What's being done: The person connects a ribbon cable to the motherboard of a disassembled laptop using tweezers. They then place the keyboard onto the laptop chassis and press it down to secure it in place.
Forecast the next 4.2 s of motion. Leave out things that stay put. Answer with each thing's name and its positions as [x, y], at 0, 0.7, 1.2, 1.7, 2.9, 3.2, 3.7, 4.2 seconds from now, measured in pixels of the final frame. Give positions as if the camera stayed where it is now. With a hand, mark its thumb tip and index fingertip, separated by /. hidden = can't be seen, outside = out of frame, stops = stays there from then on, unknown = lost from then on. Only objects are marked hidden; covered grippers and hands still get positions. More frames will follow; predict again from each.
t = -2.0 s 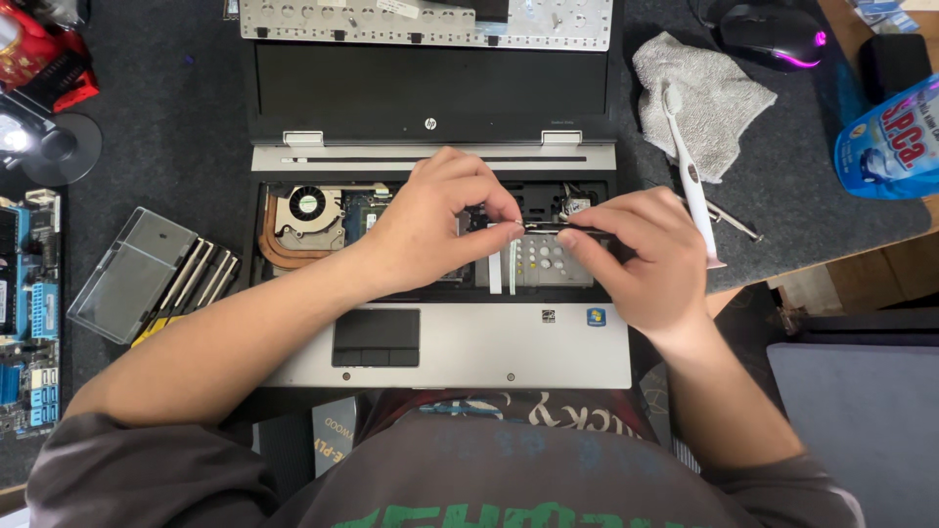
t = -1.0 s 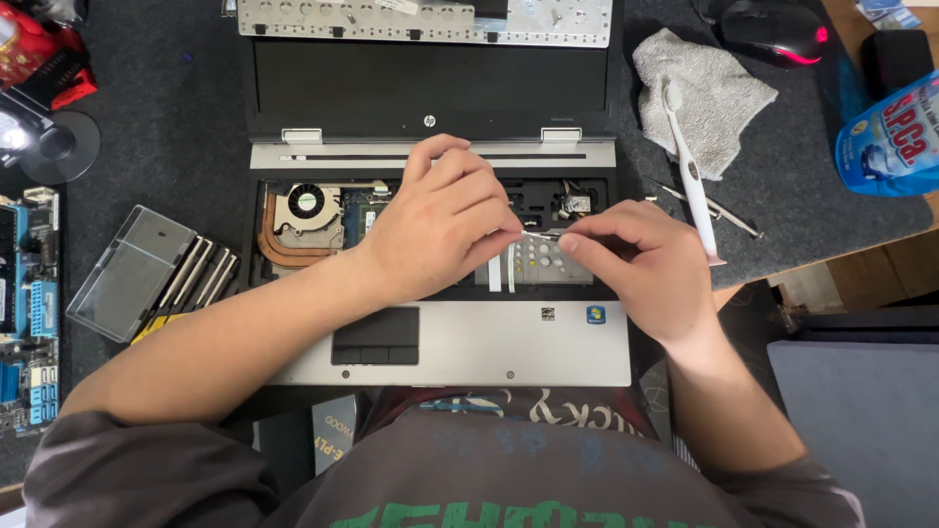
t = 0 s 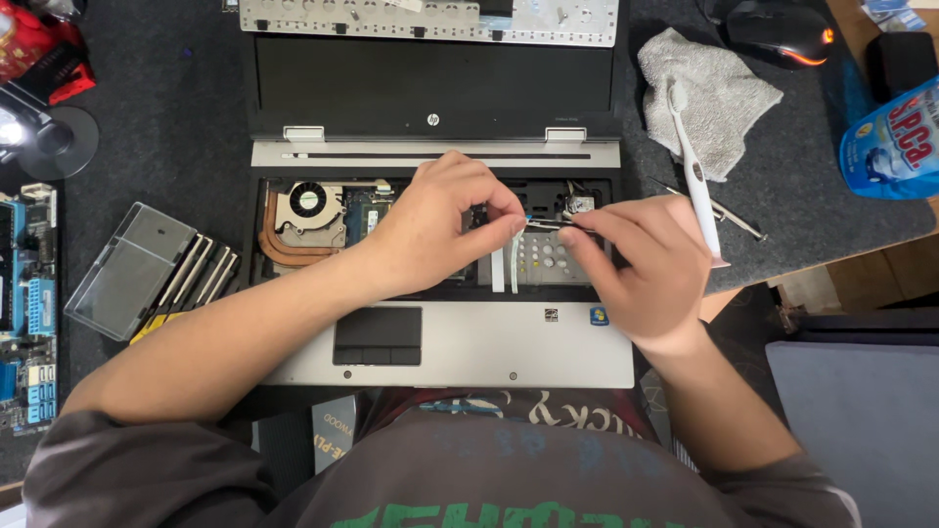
left hand: [515, 223]/[515, 226] [519, 231]/[522, 232] [518, 236]/[520, 234] [519, 237]/[522, 236] [521, 242]/[526, 229] [522, 239]/[527, 226] [507, 227]/[506, 223] [501, 233]/[499, 228]
right hand: [570, 223]/[575, 217] [579, 221]/[579, 221] [582, 224]/[581, 222] [579, 221]/[581, 223] [576, 223]/[580, 227] [573, 224]/[576, 224] [565, 205]/[570, 211] [557, 203]/[560, 209]

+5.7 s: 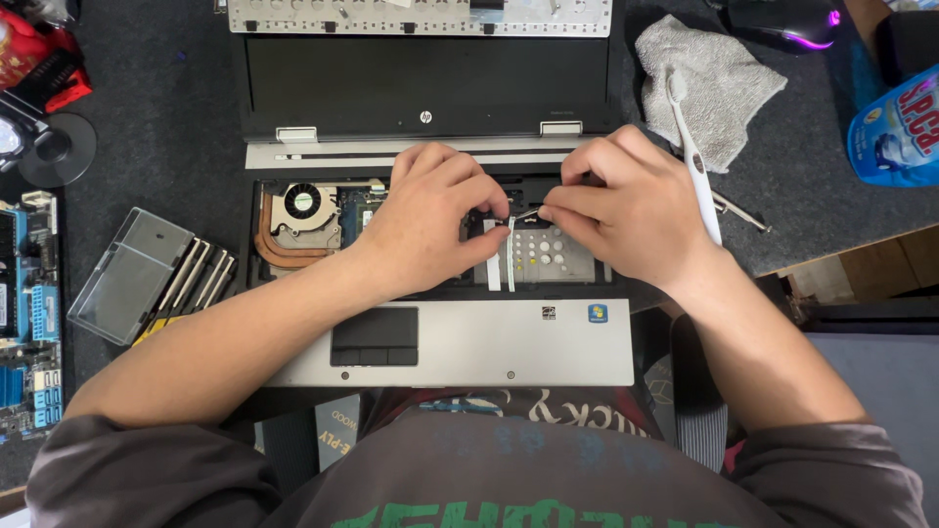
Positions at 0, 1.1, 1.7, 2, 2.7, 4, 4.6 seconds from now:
black metal tweezers: [538, 211] [541, 209] [561, 206] [562, 207] [551, 216] [549, 216] [539, 217]
right hand: [549, 191]/[558, 203] [550, 194]/[561, 201] [564, 204]/[573, 199] [564, 201]/[571, 196] [557, 208]/[565, 208] [552, 210]/[561, 210] [560, 201]/[566, 210]

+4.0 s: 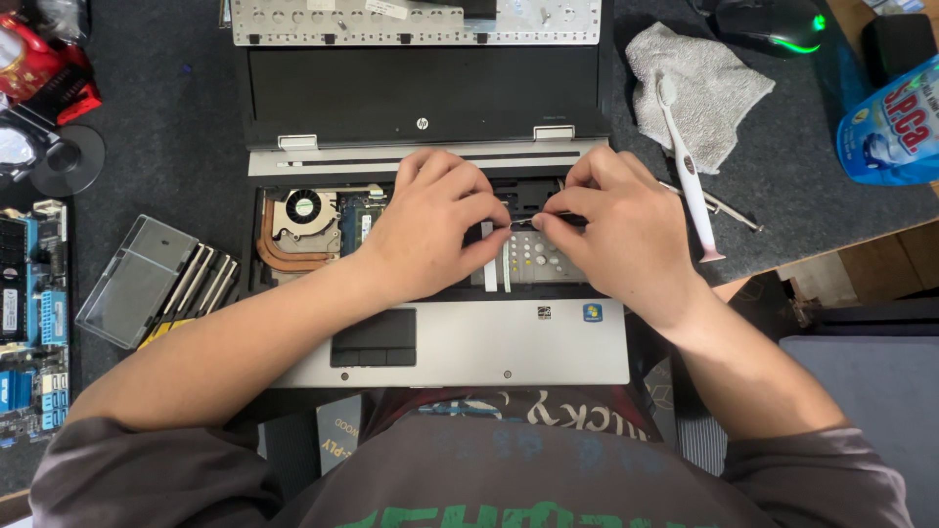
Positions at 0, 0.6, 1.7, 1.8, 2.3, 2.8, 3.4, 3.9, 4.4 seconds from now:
black metal tweezers: [546, 219] [536, 219] [537, 218] [537, 219] [540, 217] [546, 218] [534, 220] [532, 218] [582, 208]
right hand: [549, 213]/[557, 212] [556, 203]/[562, 212] [554, 206]/[557, 210] [553, 206]/[557, 211] [556, 208]/[563, 210] [551, 208]/[562, 211] [548, 209]/[555, 211] [549, 210]/[558, 215] [578, 201]/[584, 199]

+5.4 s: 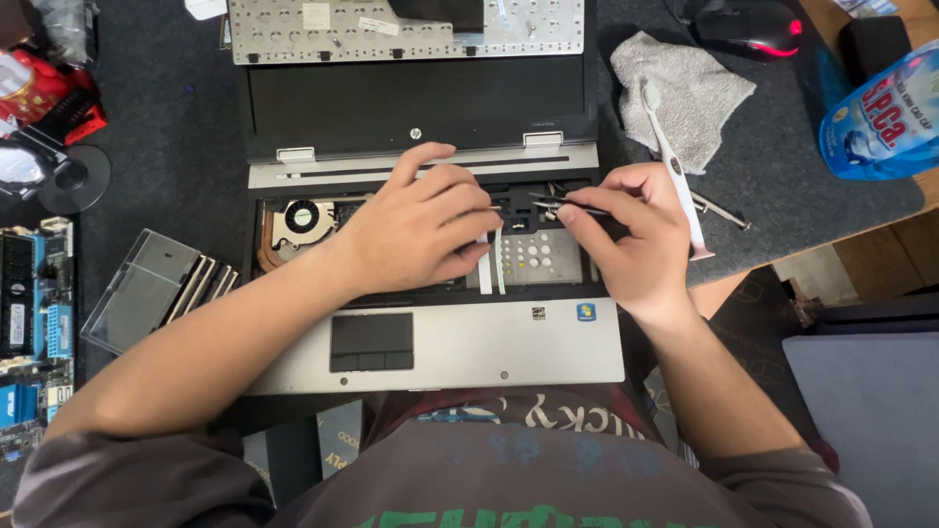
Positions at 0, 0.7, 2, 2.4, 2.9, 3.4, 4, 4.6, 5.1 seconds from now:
black metal tweezers: [575, 207] [709, 189] [536, 210] [536, 209] [537, 219] [529, 222] [514, 224] stops
left hand: [490, 241]/[491, 224] [488, 262]/[478, 231] [499, 228]/[503, 214] [494, 219]/[499, 218] [495, 220]/[490, 218] [498, 222]/[491, 218] [478, 256]/[466, 248] stops
right hand: [570, 201]/[575, 192] [705, 189]/[719, 172] [537, 207]/[541, 205] [536, 207]/[537, 204] [538, 214]/[540, 208] [536, 215]/[538, 216] [535, 205]/[549, 219] [528, 202]/[550, 215] [524, 207]/[546, 217]

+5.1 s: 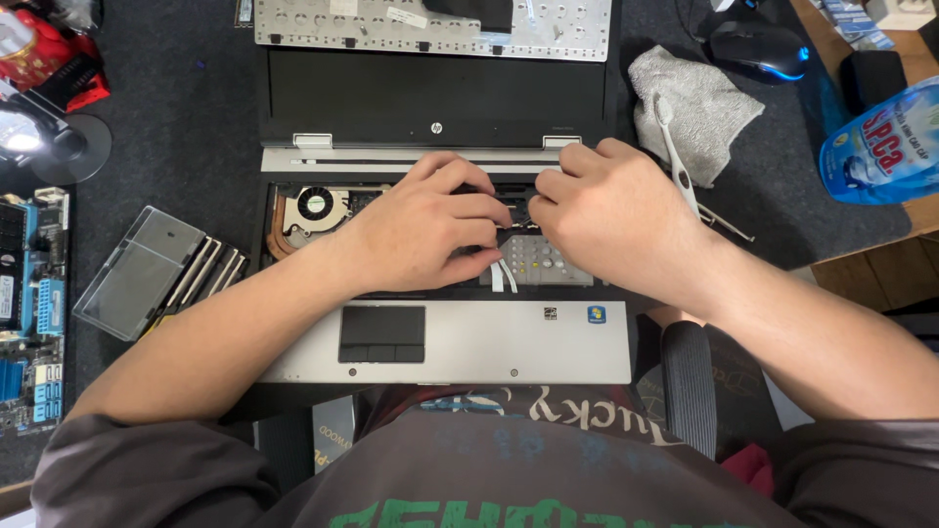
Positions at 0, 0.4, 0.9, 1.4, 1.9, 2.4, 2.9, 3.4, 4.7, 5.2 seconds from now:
black metal tweezers: [527, 224] [529, 225] [528, 224] [528, 224] [535, 219] [540, 225] [586, 208] [548, 224] [723, 143] [711, 148]
laptop keyboard: [431, 25] [431, 25] [431, 25] [431, 25] [431, 25] [431, 25] [431, 25] [431, 25] outside [446, 21]
left hand: [499, 253]/[482, 246] [499, 253]/[483, 246] [499, 254]/[482, 247] [500, 254]/[483, 250] [505, 249]/[478, 248] [510, 245]/[489, 244] [506, 251]/[494, 235] [514, 260]/[509, 240] [383, 73]/outside unknown
right hand: [544, 206]/[564, 218] [544, 210]/[563, 219] [545, 210]/[563, 219] [544, 211]/[560, 219] [567, 190]/[595, 227] [562, 203]/[575, 228] [591, 204]/[591, 202] [567, 219]/[571, 219] [733, 157]/[742, 141] [720, 161]/[733, 145]

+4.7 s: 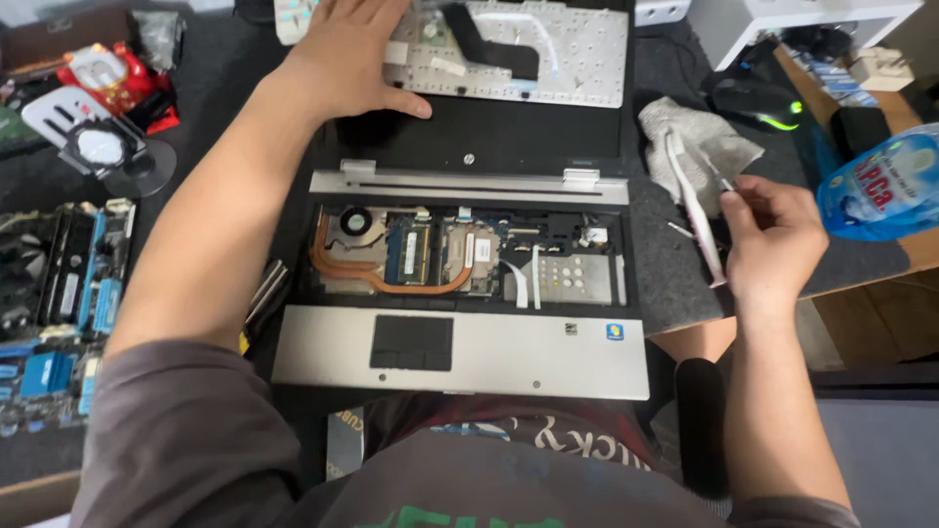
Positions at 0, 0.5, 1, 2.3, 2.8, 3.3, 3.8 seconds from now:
black metal tweezers: [723, 182] [712, 187] [711, 184] [715, 211] stops
laptop keyboard: [472, 48] [485, 69] [499, 93] [505, 136] [447, 240] [451, 144] [458, 227]
right hand: [733, 194]/[740, 179] [721, 198]/[733, 183] [719, 193]/[731, 183] [704, 186]/[797, 77] [564, 315]/[559, 192] [583, 252]/[612, 113] [555, 300]/[563, 200]

